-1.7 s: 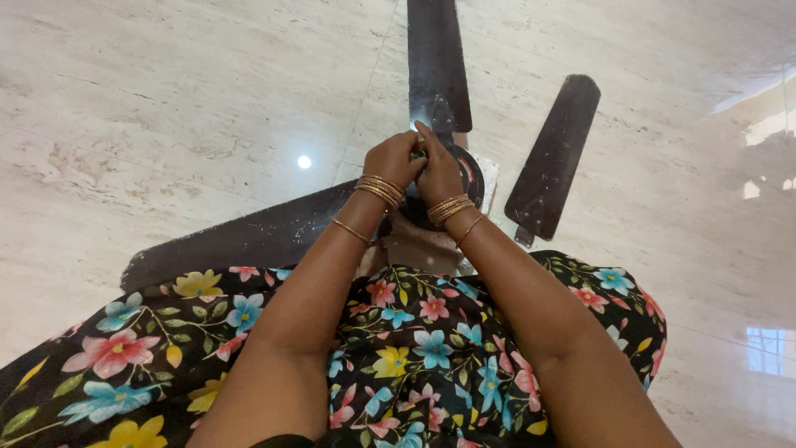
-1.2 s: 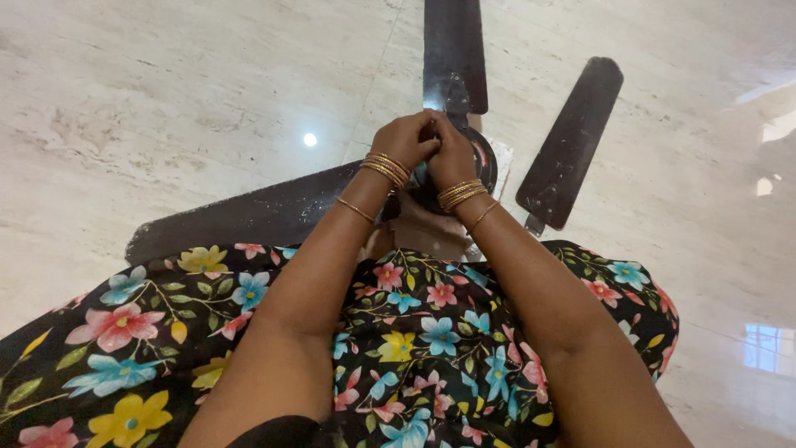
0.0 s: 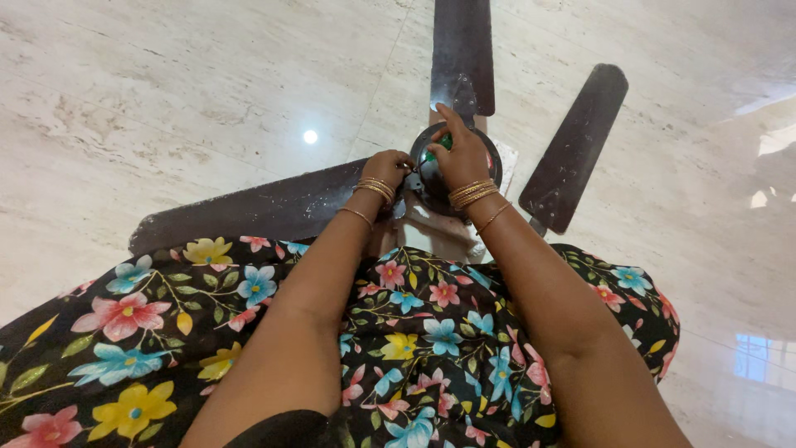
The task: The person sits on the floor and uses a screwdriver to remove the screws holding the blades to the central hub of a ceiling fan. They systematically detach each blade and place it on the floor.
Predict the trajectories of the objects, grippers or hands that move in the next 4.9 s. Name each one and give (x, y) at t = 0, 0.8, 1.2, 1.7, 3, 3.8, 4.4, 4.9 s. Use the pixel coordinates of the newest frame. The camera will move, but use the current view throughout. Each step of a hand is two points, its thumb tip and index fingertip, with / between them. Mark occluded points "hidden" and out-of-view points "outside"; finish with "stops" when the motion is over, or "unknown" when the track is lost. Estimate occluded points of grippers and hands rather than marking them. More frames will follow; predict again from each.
green-handled screwdriver: (440, 146) (438, 144) (431, 141) (433, 143) (431, 131) (482, 113) (550, 153) (547, 178)
left hand: (411, 171)/(413, 164) (426, 161)/(430, 154) (431, 161)/(432, 152) (428, 161)/(428, 149) (430, 148)/(432, 132) (410, 163)/(413, 165) (437, 151)/(430, 150) (482, 235)/(481, 232)
right hand: (431, 148)/(438, 104) (425, 146)/(437, 131) (429, 156)/(425, 111) (426, 147)/(431, 132) (432, 138)/(426, 114) (482, 97)/(490, 78) (558, 129)/(565, 105) (550, 159)/(555, 136)

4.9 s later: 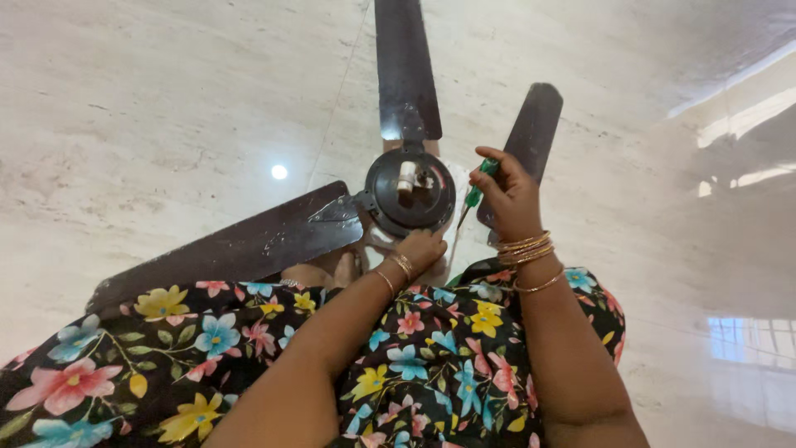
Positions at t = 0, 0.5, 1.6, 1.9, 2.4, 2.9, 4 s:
green-handled screwdriver: (475, 192) (480, 182) (482, 161) (481, 162) (481, 164) (490, 163) (483, 206)
dark brown fan blade: (230, 253) (230, 253) (230, 253) (225, 231) (209, 234) (211, 217) (423, 103)
left hand: (437, 251)/(436, 248) (430, 236)/(438, 222) (398, 212)/(374, 168) (391, 211)/(368, 165) (368, 211)/(357, 169) (322, 170)/(318, 161) (462, 160)/(484, 151)
right hand: (474, 174)/(478, 153) (480, 165)/(483, 149) (477, 153)/(474, 145) (473, 156)/(470, 148) (471, 159)/(469, 150) (473, 162)/(475, 156) (495, 143)/(473, 146)

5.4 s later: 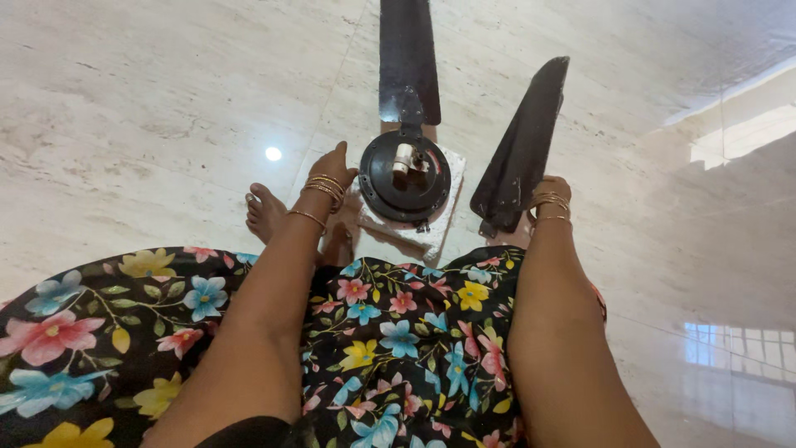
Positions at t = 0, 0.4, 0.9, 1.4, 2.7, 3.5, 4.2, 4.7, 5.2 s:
green-handled screwdriver: hidden hidden hidden (454, 167) (423, 148) (430, 127) (397, 179) (382, 184) (378, 184)
dark brown fan blade: (529, 143) (502, 139) (499, 114) stops
ceiling fan with round dark motor hub: (404, 175) (392, 172) (399, 171) (399, 175) (403, 199) (400, 201) (404, 205) stops
left hand: (357, 173)/(342, 147) (368, 177)/(354, 159) (376, 173)/(357, 174) (382, 189)/(356, 197) (461, 264)/(454, 282) (423, 236)/(409, 230) (355, 201)/(366, 181) (349, 200)/(363, 177) (352, 195)/(357, 187)
right hand: (534, 188)/(537, 188) (516, 204)/(521, 202) (452, 193)/(454, 199) (450, 175)/(447, 166) (421, 160)/(404, 142) (425, 126)/(423, 110) (400, 183)/(400, 172) (387, 191)/(384, 179) (375, 186)/(378, 174)

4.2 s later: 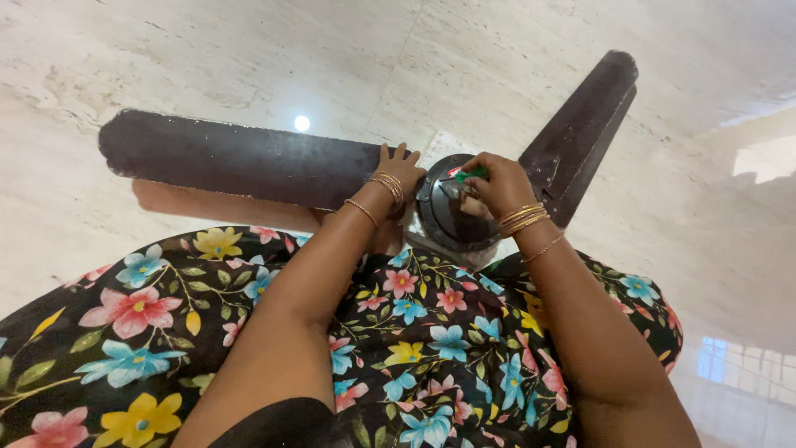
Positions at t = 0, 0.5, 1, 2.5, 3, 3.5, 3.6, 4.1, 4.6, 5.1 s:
green-handled screwdriver: (464, 177) (448, 180) (446, 180) hidden hidden (441, 168) (443, 164) hidden hidden hidden
left hand: (409, 194)/(421, 175) (402, 192)/(418, 171) (406, 188)/(411, 180) (432, 185)/(433, 171) (428, 185)/(431, 174) (432, 180)/(438, 170) (432, 181)/(438, 171) (439, 180)/(444, 167) (440, 177)/(436, 165) (434, 182)/(431, 170)
right hand: (467, 181)/(467, 170) (452, 187)/(450, 175) (443, 181)/(447, 170) (435, 178)/(435, 169) (431, 173)/(450, 167) (432, 173)/(446, 161) (432, 167)/(454, 164) (438, 175)/(441, 162) stops

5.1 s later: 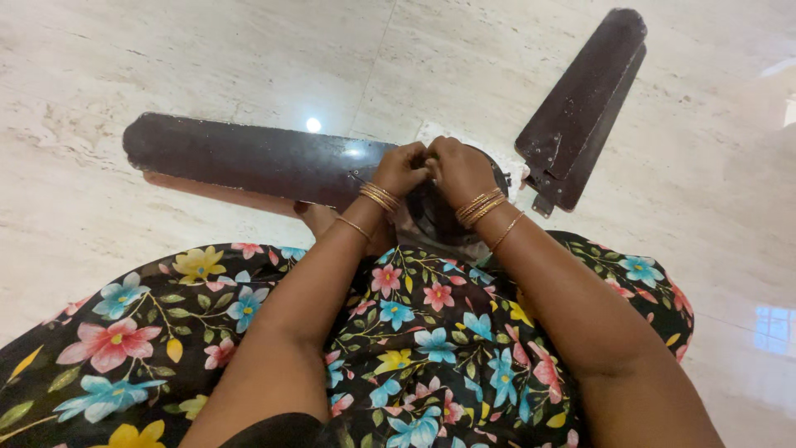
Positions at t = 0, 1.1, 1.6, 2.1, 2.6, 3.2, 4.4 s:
green-handled screwdriver: hidden (436, 155) (435, 156) (437, 157) (432, 158) (426, 159) (421, 162)
right hand: (428, 161)/(433, 156) (429, 162)/(433, 147) (427, 161)/(435, 147) (422, 164)/(437, 151) (425, 164)/(431, 150) (431, 163)/(423, 148) (431, 167)/(413, 151)

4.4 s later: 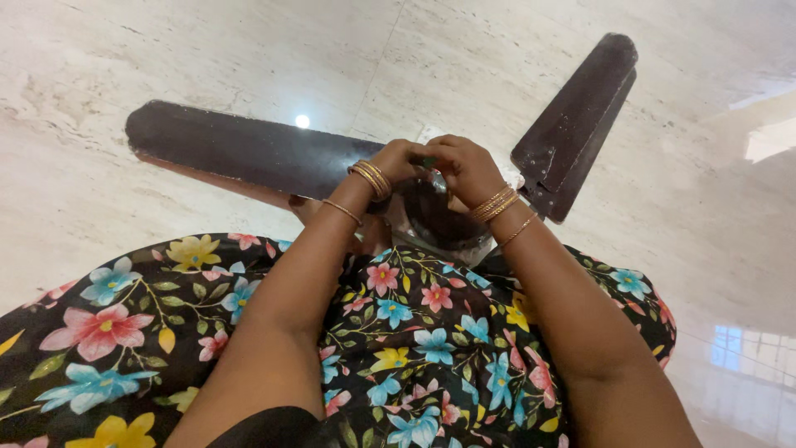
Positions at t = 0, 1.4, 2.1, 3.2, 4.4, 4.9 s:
green-handled screwdriver: (428, 162) (431, 159) (434, 157) (434, 157) (434, 157) (460, 144)
left hand: (428, 175)/(438, 156) (429, 172)/(435, 156) (430, 173)/(432, 161) (432, 175)/(438, 159) (431, 178)/(435, 156) (413, 177)/(415, 176)
right hand: (437, 168)/(421, 150) (441, 158)/(430, 146) (441, 158)/(433, 144) (436, 158)/(433, 145) (446, 153)/(436, 138) (469, 132)/(472, 116)

